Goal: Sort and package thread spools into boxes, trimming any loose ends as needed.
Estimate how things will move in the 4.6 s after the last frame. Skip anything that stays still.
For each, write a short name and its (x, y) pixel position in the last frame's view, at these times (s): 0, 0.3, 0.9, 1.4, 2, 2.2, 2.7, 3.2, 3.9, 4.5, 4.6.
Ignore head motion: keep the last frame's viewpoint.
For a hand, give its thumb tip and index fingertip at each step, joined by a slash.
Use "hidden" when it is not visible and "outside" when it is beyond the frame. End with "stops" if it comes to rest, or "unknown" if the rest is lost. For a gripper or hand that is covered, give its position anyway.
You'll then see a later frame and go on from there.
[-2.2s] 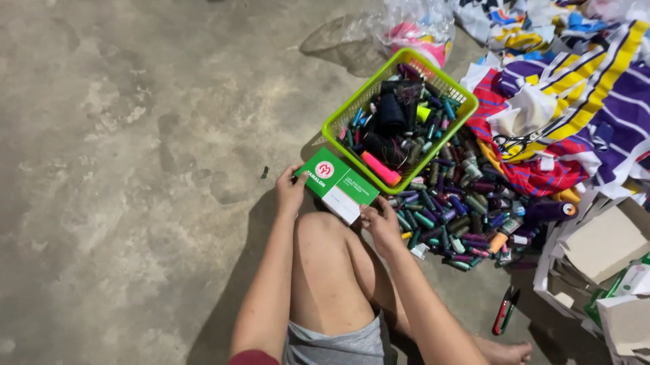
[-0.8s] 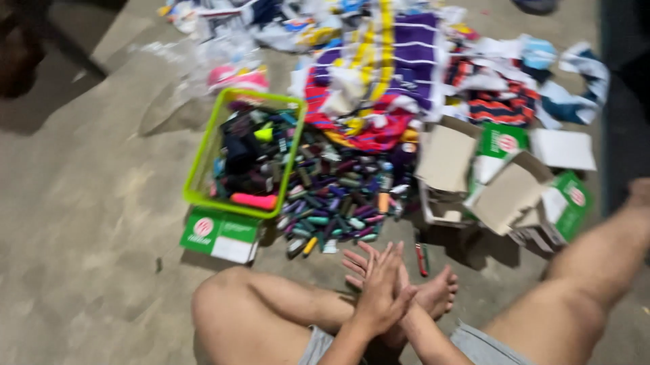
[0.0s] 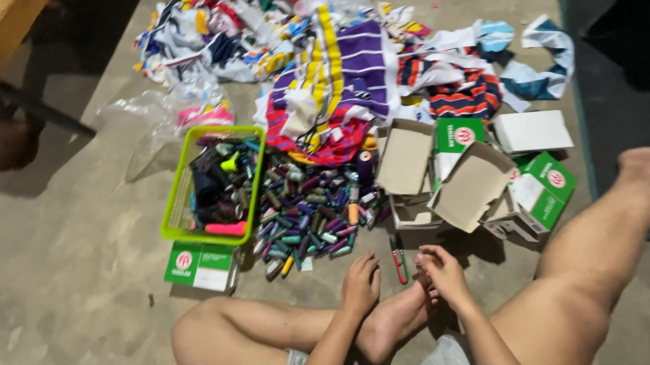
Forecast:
open cardboard box tray: (473, 186) (473, 186) (460, 188) (469, 221) (478, 171) (478, 171) (478, 171) (502, 184) (512, 168) (478, 190) (478, 190)
white cardboard box tray: (532, 132) (532, 132) (532, 132) (532, 132) (532, 132) (532, 132) (532, 132) (531, 131) (534, 128) (556, 138) (540, 149)
left hand: (376, 271)/(378, 259) (393, 261)/(396, 249) (431, 197)/(426, 192) (396, 227)/(397, 225) (394, 209)/(395, 202) (421, 210)/(424, 204) (453, 189)/(456, 187) (451, 162)/(454, 158) (517, 165)/(509, 134) (426, 183)/(424, 170) (419, 189)/(415, 175)
right hand: (420, 258)/(419, 252) (407, 255)/(408, 249) (472, 241)/(449, 240) (458, 252)/(465, 243) (453, 228)/(448, 223) (482, 224)/(472, 224) outside (494, 140)/(517, 122) (531, 143)/(540, 128) (597, 181)/(609, 167) (583, 200)/(592, 194)

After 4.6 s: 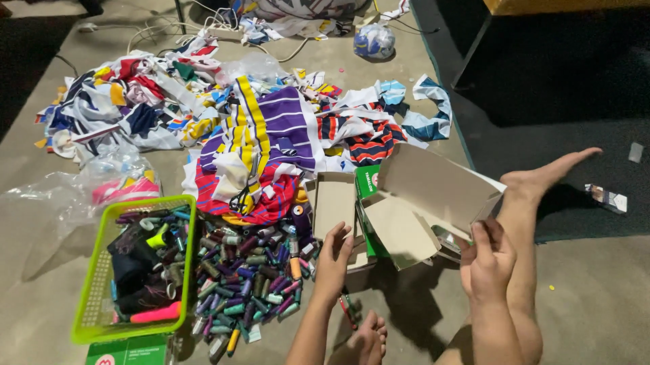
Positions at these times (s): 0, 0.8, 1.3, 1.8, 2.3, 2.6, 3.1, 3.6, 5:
white cardboard box tray: (440, 187) (307, 326) (311, 334) (311, 330) (312, 331) (312, 331) (311, 336) (311, 336) (298, 342)
left hand: (349, 238)/(345, 224) (276, 341)/(271, 333) (278, 350)/(275, 340) (280, 344)/(275, 333) outside outside outside/(285, 360) (275, 360)/(276, 347) (275, 322)/(270, 319)
right hand: (476, 226)/(481, 220) (340, 325)/(336, 305) (345, 327)/(343, 316) (348, 326)/(340, 305) (345, 349)/(343, 317) (344, 335)/(343, 314) (343, 346)/(341, 319) (354, 344)/(350, 322) outside/(303, 353)

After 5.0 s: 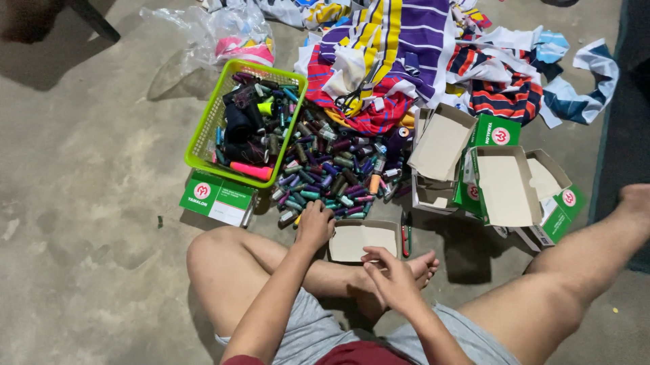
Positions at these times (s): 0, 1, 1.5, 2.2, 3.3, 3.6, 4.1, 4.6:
dark teal thread spool: hidden (355, 236) (339, 231) (341, 226) (341, 226) (338, 225) (343, 232) (343, 232)
dark teal thread spool: hidden hidden hidden hidden (356, 234) (370, 225) (375, 223) (349, 230)
left hand: (334, 219)/(329, 215) (355, 240)/(352, 229) (334, 238)/(331, 233) (334, 220)/(327, 220) (353, 242)/(349, 236) (343, 226)/(339, 225) (344, 210)/(347, 207) (335, 181)/(337, 176)
right hand: (368, 264)/(363, 250) (356, 245)/(356, 231) (342, 238)/(344, 229) (356, 246)/(354, 238) (360, 234)/(358, 230) (366, 225)/(363, 222) (372, 221)/(371, 217) (349, 234)/(355, 226)

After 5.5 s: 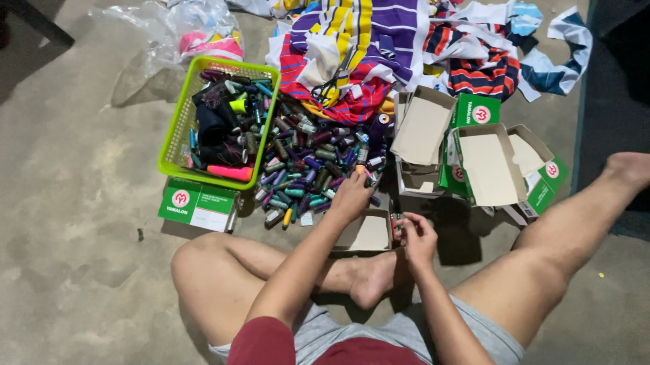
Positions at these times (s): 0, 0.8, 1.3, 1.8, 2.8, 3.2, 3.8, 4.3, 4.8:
purple thread spool with teal end: (370, 179) (365, 199) (408, 163) (384, 179) (364, 189) (361, 189) (367, 213) (374, 213) (376, 212)
left hand: (368, 194)/(370, 193) (363, 205)/(363, 186) (352, 235)/(361, 239) (379, 208)/(384, 196) (356, 196)/(358, 181) (351, 196)/(357, 184) (380, 230)/(372, 203) (375, 243)/(371, 212) (353, 237)/(355, 236)
right hand: (405, 221)/(404, 216) (373, 210)/(366, 194) (426, 175)/(408, 171) (401, 185)/(384, 192) (367, 216)/(360, 218) (366, 265)/(360, 238) (392, 212)/(383, 210) (391, 207)/(382, 212) (394, 206)/(384, 209)

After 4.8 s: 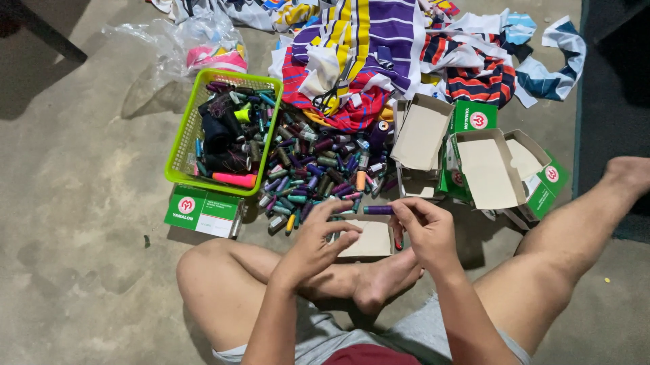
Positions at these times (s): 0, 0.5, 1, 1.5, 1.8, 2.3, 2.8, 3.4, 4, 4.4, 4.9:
red and green thread snips: (398, 236) (398, 236) (398, 236) (398, 236) (398, 236) (398, 236) hidden hidden (399, 219) (397, 220) (394, 233)
purple thread spool with teal end: (379, 210) (384, 196) (373, 186) (372, 189) (377, 190) (393, 206) (380, 225) (376, 225) (370, 208) stops
left hand: (357, 234)/(359, 234) (343, 244)/(357, 265) (402, 307)/(394, 297) (452, 337)/(468, 280) (462, 295)/(446, 311) (329, 186)/(298, 154) (387, 235)/(383, 214) (379, 244)/(380, 218) (369, 231)/(367, 207) (364, 226)/(361, 203) (364, 232)/(362, 205)
right hand: (396, 204)/(386, 207) (404, 195)/(395, 197) (389, 184)/(382, 194) (388, 188)/(382, 195) (393, 191)/(387, 193) (409, 205)/(402, 204) (400, 220)/(390, 222) (395, 219)/(387, 220) (394, 222)/(409, 219) (400, 223)/(404, 220) (384, 237)/(388, 225)

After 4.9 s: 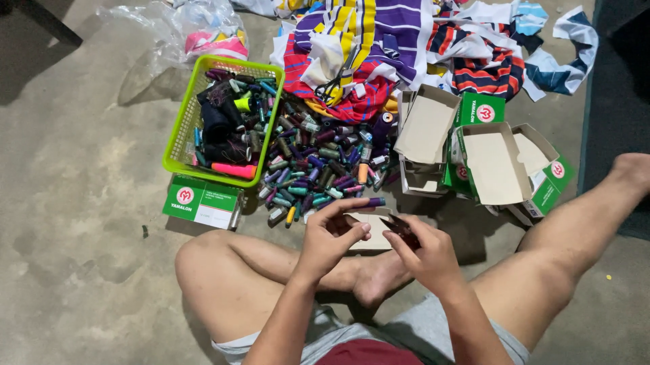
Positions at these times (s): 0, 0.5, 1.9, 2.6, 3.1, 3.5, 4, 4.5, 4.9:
red and green thread snips: (400, 229) (389, 225) (421, 212) (403, 213) stops
dark purple thread spool: hidden hidden hidden (310, 204) (323, 213) (346, 221) (358, 204) (370, 188) (370, 188)
slim dark blue-green thread spool: hidden hidden hidden hidden hidden hidden hidden (275, 193) (321, 209)
left hand: (369, 227)/(367, 200) (373, 236)/(372, 200) (303, 194)/(310, 176) (314, 205)/(306, 197) (328, 215)/(324, 205) (348, 227)/(348, 213) (290, 200)/(287, 190) (287, 201)/(285, 195) (321, 217)/(317, 207)
right hand: (388, 233)/(392, 221) (385, 227)/(383, 215) (416, 216)/(419, 208) (376, 255)/(389, 245) (395, 280)/(384, 289) (364, 237)/(364, 212) (376, 195)/(388, 190) (375, 236)/(364, 215) (374, 227)/(369, 206)

